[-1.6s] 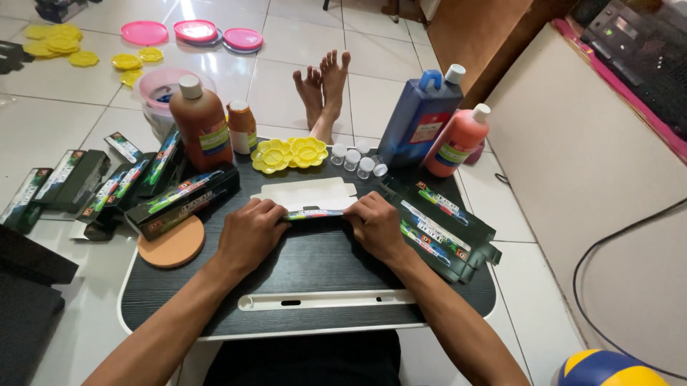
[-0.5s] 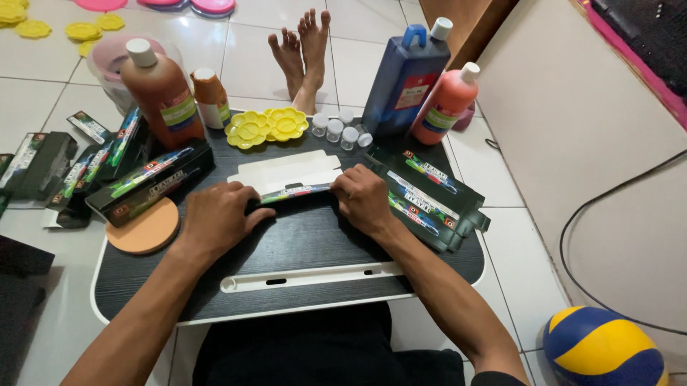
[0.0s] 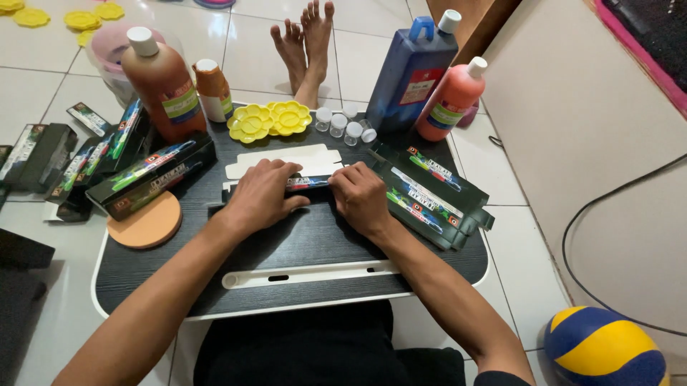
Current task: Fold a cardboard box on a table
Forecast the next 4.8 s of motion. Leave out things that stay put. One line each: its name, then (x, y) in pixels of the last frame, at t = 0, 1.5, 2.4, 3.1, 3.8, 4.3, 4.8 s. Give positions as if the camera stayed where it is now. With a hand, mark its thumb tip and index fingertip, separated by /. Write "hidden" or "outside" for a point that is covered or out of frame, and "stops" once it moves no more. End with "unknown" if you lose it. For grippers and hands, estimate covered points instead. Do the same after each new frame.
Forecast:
black and white cardboard box blank: (292, 168) (280, 160) (297, 167) (302, 169) (302, 169) (296, 162) (311, 182)
left hand: (305, 198)/(298, 167) (302, 188)/(295, 192) (272, 169)/(260, 150) (257, 148)/(269, 139) (294, 172)/(305, 163) (293, 168)/(312, 159) (308, 199)/(319, 198)
right hand: (330, 175)/(333, 184) (320, 181)/(324, 185) (352, 164)/(386, 121) (317, 175)/(324, 149) (312, 186)/(320, 159) (303, 178)/(308, 146) (309, 166)/(319, 164)

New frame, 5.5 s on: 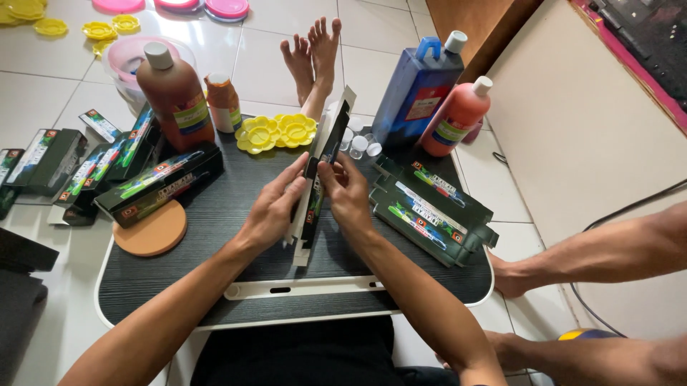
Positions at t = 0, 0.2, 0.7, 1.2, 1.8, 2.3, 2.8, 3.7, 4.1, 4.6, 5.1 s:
black and white cardboard box blank: (319, 172) (310, 175) (316, 188) (308, 184) (315, 188) (315, 191) (311, 200) (311, 202) (309, 200) (309, 212) (310, 217)
left hand: (297, 175)/(305, 151) (310, 189)/(299, 154) (330, 209)/(318, 160) (272, 158)/(270, 142) (274, 153)/(273, 152) (279, 165)/(268, 145) (279, 163)/(270, 145) (290, 171)/(283, 156) (273, 153)/(272, 143) (288, 162)/(271, 130) (286, 166)/(290, 158)
right hand: (313, 158)/(323, 148) (317, 157)/(321, 152) (304, 172)/(312, 162) (318, 187)/(321, 166) (318, 183)/(332, 182) (313, 188)/(326, 185) (309, 195)/(321, 192) (308, 195)/(320, 193) (306, 197)/(317, 192) (306, 203)/(316, 200) (305, 202)/(317, 204)

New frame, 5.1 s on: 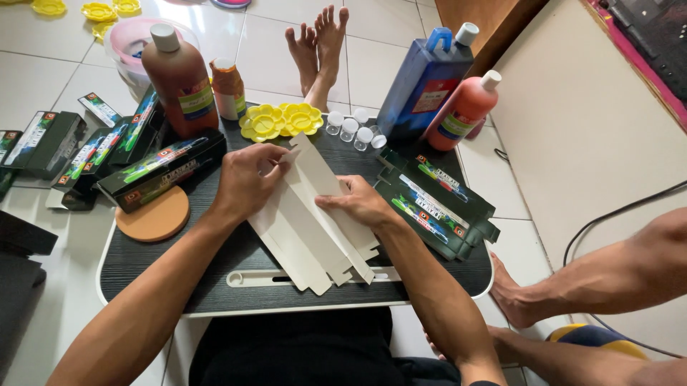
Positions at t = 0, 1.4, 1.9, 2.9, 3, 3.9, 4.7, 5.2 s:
black and white cardboard box blank: (310, 217) (313, 204) (311, 211) (313, 209) (318, 214) (307, 226) (305, 212) (319, 155)
left hand: (287, 163)/(291, 154) (283, 140)/(282, 126) (276, 137)/(283, 127) (286, 143)/(283, 132) (282, 148)/(286, 142) (298, 160)/(295, 154) (303, 154)/(280, 110) (302, 165)/(291, 146)
right hand: (305, 201)/(317, 203) (314, 194)/(323, 191) (315, 199)/(324, 194) (317, 196)/(322, 193) (317, 198)/(322, 196) (308, 210)/(313, 208) (308, 198)/(316, 197) (341, 155)/(350, 149)

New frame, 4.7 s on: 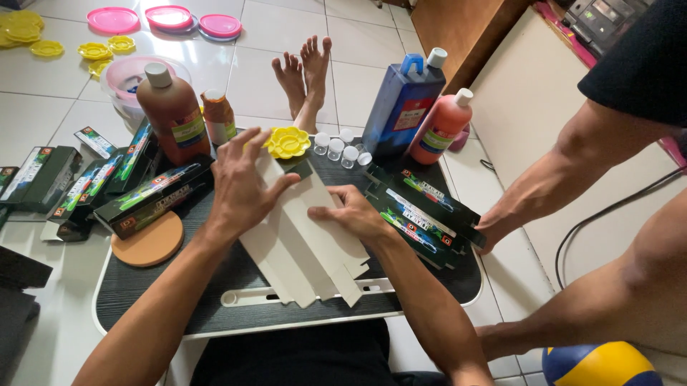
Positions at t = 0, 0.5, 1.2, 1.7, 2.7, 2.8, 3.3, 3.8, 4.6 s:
black and white cardboard box blank: (298, 228) (310, 174) (311, 185) (315, 201) (306, 236) (307, 233) (310, 233) (308, 231) (308, 213)
left hand: (295, 173)/(271, 134) (294, 183)/(283, 167) (267, 177)/(263, 159) (260, 170)/(259, 160) (285, 183)/(291, 166) (292, 183)/(295, 175) (286, 183)/(288, 178) (285, 186)/(284, 195) (275, 174)/(265, 148)
right hand: (300, 214)/(309, 213) (331, 172)/(340, 166) (382, 151)/(372, 158) (351, 195)/(353, 182) (311, 220)/(313, 216) (312, 215)/(314, 211) (317, 215)/(314, 209) (315, 216)/(312, 210) (320, 200)/(324, 195)

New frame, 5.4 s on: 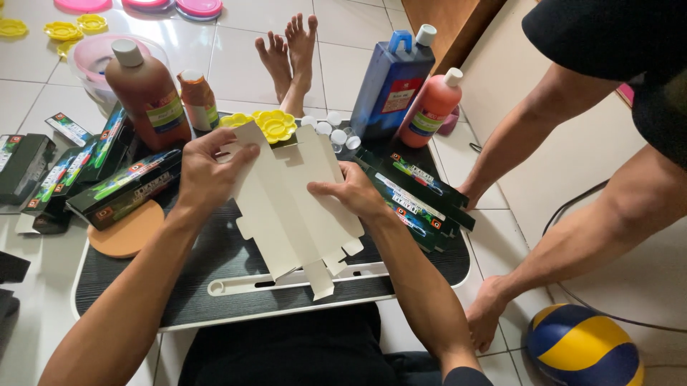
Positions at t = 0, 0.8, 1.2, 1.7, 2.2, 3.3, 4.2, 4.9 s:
left hand: (261, 149)/(253, 133) (265, 150)/(264, 131) (275, 166)/(264, 133) (273, 156)/(263, 145) (278, 158)/(250, 126) (257, 146)/(259, 147) (257, 139)/(255, 143) (261, 154)/(258, 141)
right hand: (300, 187)/(312, 183) (301, 185)/(311, 179) (296, 191)/(306, 183) (290, 185)/(302, 181) (293, 177)/(305, 176) (292, 194)/(304, 190) (291, 194)/(304, 190) (308, 169)/(322, 168)

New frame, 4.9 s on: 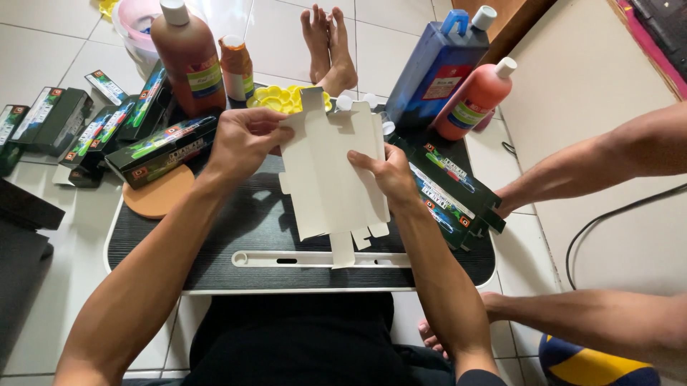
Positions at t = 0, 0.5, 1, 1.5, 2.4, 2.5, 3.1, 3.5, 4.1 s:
black and white cardboard box blank: (334, 175) (338, 172) (330, 180) (334, 167) (334, 166) (335, 161) (336, 166) (359, 147) (314, 191)
left hand: (296, 131)/(294, 117) (293, 128)/(301, 114) (296, 127)/(296, 117) (314, 152)/(297, 121) (304, 145)/(304, 129) (305, 151)/(311, 129) (343, 183)/(330, 146) (320, 193)/(335, 156) (304, 141)/(303, 119)
right hand: (342, 152)/(355, 152) (346, 152)/(356, 151) (337, 162)/(348, 159) (344, 148)/(355, 146) (346, 146)/(360, 148) (347, 148)/(361, 150) (339, 148)/(350, 130) (383, 125)/(392, 126) (329, 161)/(348, 135)

